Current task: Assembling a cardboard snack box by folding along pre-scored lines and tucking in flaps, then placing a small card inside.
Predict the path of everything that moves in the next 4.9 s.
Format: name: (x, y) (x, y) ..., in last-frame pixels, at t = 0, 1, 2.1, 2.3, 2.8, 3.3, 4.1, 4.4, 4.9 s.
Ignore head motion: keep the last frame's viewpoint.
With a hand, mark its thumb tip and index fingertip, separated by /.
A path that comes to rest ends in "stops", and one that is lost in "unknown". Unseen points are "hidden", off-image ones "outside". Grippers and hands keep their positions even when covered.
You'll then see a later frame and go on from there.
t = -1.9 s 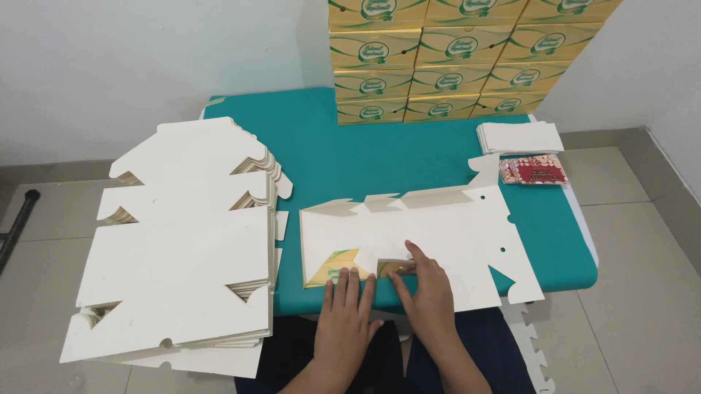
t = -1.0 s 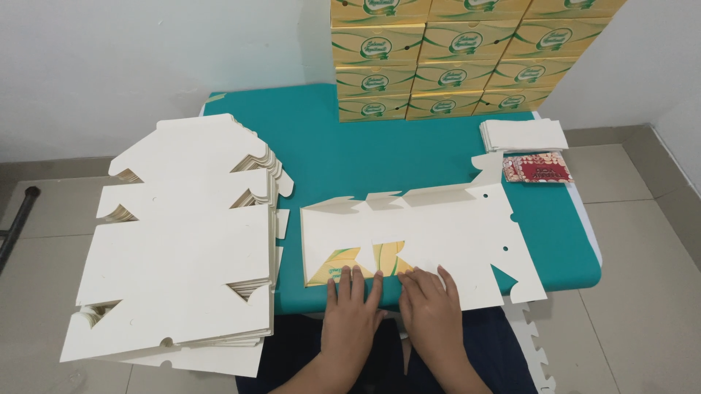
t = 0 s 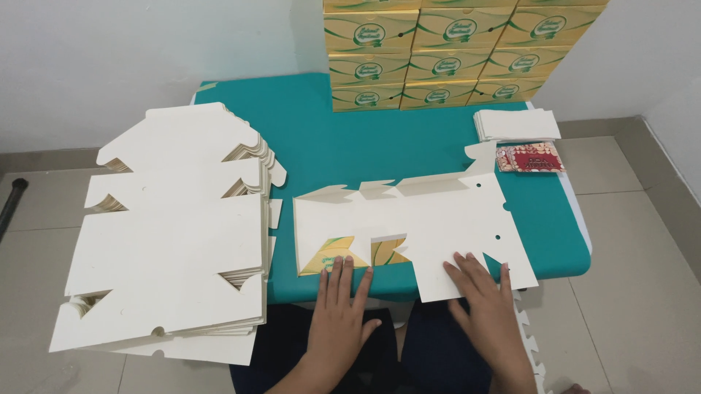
yellow and white cardboard snack box: (407, 224) (402, 221) (403, 218) (402, 220) (402, 219) (396, 220) (399, 221) (392, 199) (382, 185)
left hand: (382, 320)/(371, 267) (419, 311)/(410, 258) (412, 297)/(409, 258) (416, 306)/(410, 258) (418, 310)/(414, 261) (475, 318)/(491, 266) (459, 272)/(475, 260) (404, 223)/(418, 223) (416, 217)/(424, 205)
right hand: (453, 301)/(445, 264) (445, 244)/(440, 223) (421, 272)/(417, 260) (467, 268)/(454, 255) (443, 287)/(447, 258) (517, 266)/(535, 239) (515, 257)/(524, 241) (501, 253)/(494, 243) (462, 208)/(464, 205)

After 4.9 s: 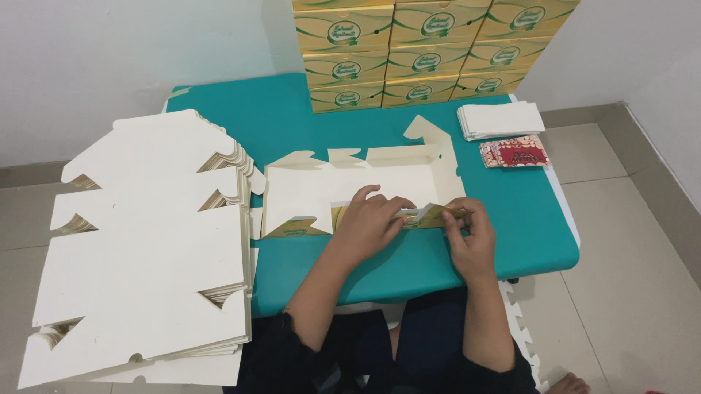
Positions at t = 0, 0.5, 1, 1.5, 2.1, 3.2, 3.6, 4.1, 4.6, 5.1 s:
yellow and white cardboard snack box: (367, 189) (363, 187) (361, 190) (362, 189) (360, 190) (376, 183) (378, 184) (381, 190) (386, 194) (376, 184)
left hand: (403, 221)/(410, 208) (403, 223)/(404, 213) (408, 223)/(406, 214) (411, 217)/(411, 212) (347, 246)/(322, 219) (396, 220)/(398, 217) (395, 219)/(398, 219) (368, 227)/(374, 221) (373, 263)/(377, 246) (386, 272)/(373, 226)
right hand: (450, 209)/(451, 207) (448, 210)/(446, 206) (442, 213)/(427, 207) (431, 220)/(427, 206) (427, 223)/(425, 204) (426, 223)/(422, 208) (426, 225)/(423, 205) (492, 211)/(481, 200) (475, 226)/(440, 238) (397, 243)/(396, 222)

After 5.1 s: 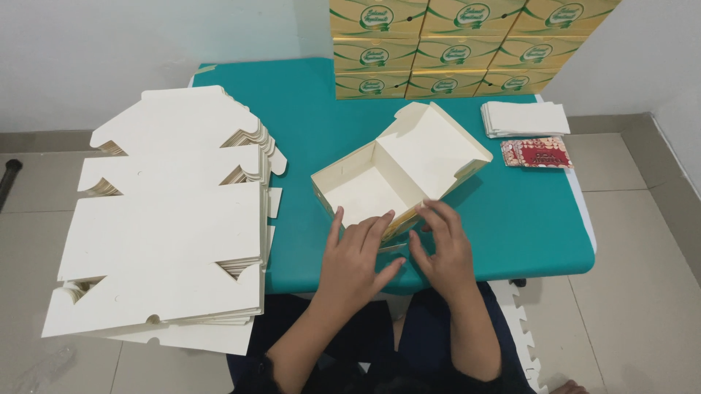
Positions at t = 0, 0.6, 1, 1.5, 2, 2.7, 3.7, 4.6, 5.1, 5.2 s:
yellow and white cardboard snack box: (399, 170) (398, 170) (425, 177) (428, 179) (428, 179) (422, 181) (422, 180) (391, 192) (376, 182) (375, 181)
left hand: (401, 257)/(393, 210) (382, 238)/(384, 230) (375, 223)/(381, 218) (378, 227)/(383, 222) (377, 227)/(382, 217) (365, 214)/(362, 213) (378, 226)/(375, 225) (356, 212)/(341, 180) (343, 206)/(326, 174) (343, 204)/(326, 174)
right hand: (414, 230)/(415, 209) (417, 218)/(417, 214) (418, 224)/(417, 219) (407, 223)/(402, 212) (402, 228)/(389, 208) (401, 231)/(390, 213) (389, 233)/(382, 219) (437, 214)/(437, 198) (486, 129)/(506, 109) (485, 128)/(502, 113)

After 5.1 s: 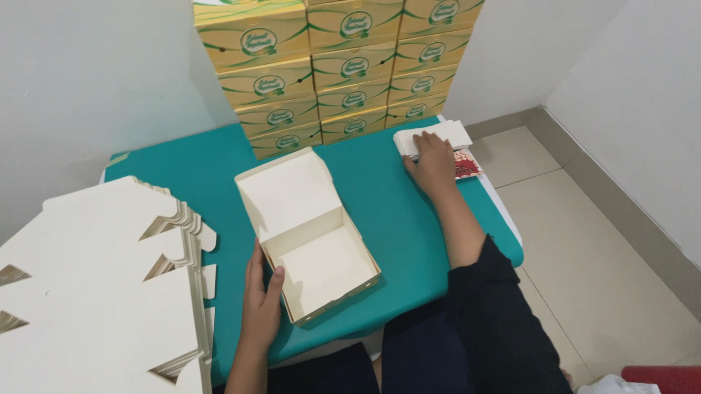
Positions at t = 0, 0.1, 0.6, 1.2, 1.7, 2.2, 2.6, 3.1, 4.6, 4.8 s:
white folded paper napkin: (434, 135) (434, 135) (432, 133) (364, 158) (314, 266) (321, 260) stops
red thank-you card: (464, 166) (464, 166) (464, 166) (464, 166) (464, 166) (464, 166) (453, 166) (458, 163) (314, 293) (314, 293)
left hand: (278, 269)/(256, 240) (277, 267)/(257, 239) (276, 265)/(256, 237) (280, 270)/(258, 240) (271, 270)/(256, 239) (275, 270)/(260, 240) (274, 265)/(256, 237) (276, 265)/(258, 237) (264, 265)/(259, 238) (251, 265)/(259, 235)
right hand: (403, 156)/(415, 135) (402, 155)/(412, 138) (414, 144)/(413, 141) (376, 183)/(367, 178) (304, 284)/(300, 273) (406, 193)/(394, 185) (455, 182)/(452, 166) (452, 175)/(451, 164) (362, 159)/(350, 162) (351, 195)/(345, 172)

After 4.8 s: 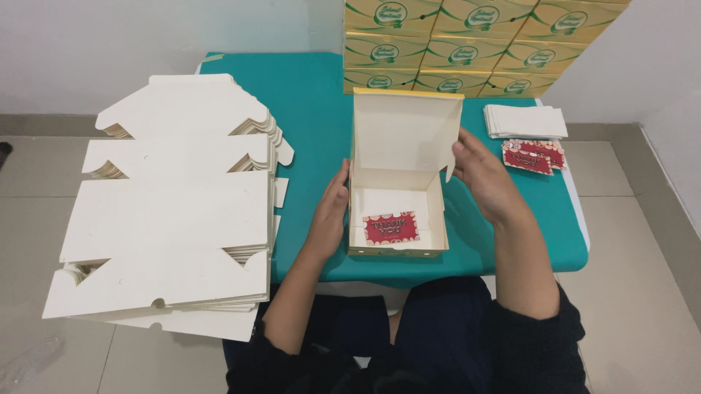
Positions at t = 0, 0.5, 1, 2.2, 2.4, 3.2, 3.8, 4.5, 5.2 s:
yellow and white cardboard snack box: (401, 177) (402, 206) (402, 205) (401, 206) (403, 208) (402, 207) stops
left hand: (344, 183)/(347, 161) (362, 199)/(350, 159) (359, 200)/(349, 158) (357, 204)/(350, 161) (354, 210)/(350, 164) (364, 238)/(358, 229) (355, 228)/(355, 225) (361, 233)/(357, 231) (360, 232)/(347, 217)
right hand: (457, 145)/(451, 123) (452, 204)/(454, 161) (452, 206)/(454, 161) (447, 209)/(449, 163) (445, 215)/(447, 169) (452, 236)/(453, 224) (444, 236)/(446, 229) stops

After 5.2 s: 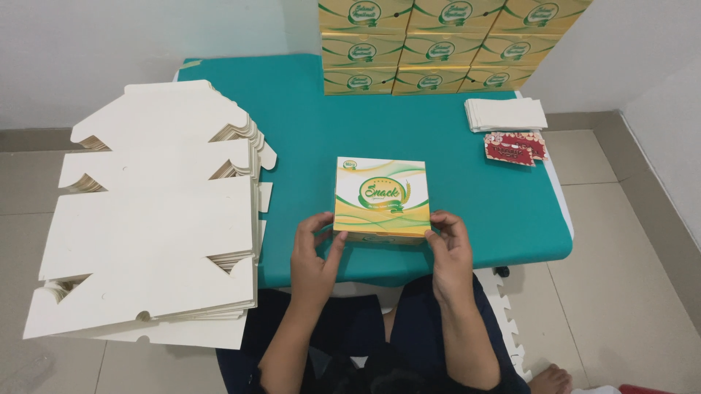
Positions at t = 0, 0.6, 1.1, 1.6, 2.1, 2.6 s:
yellow and white cardboard snack box: (382, 200) (380, 199) (382, 198) (390, 152) outside outside
left hand: (344, 232)/(330, 218) (341, 233)/(348, 216) (342, 233)/(349, 213) (368, 211)/(329, 169) outside outside
right hand: (427, 231)/(432, 223) (423, 237)/(420, 230) (421, 237)/(418, 232) (433, 211)/(445, 184) outside outside

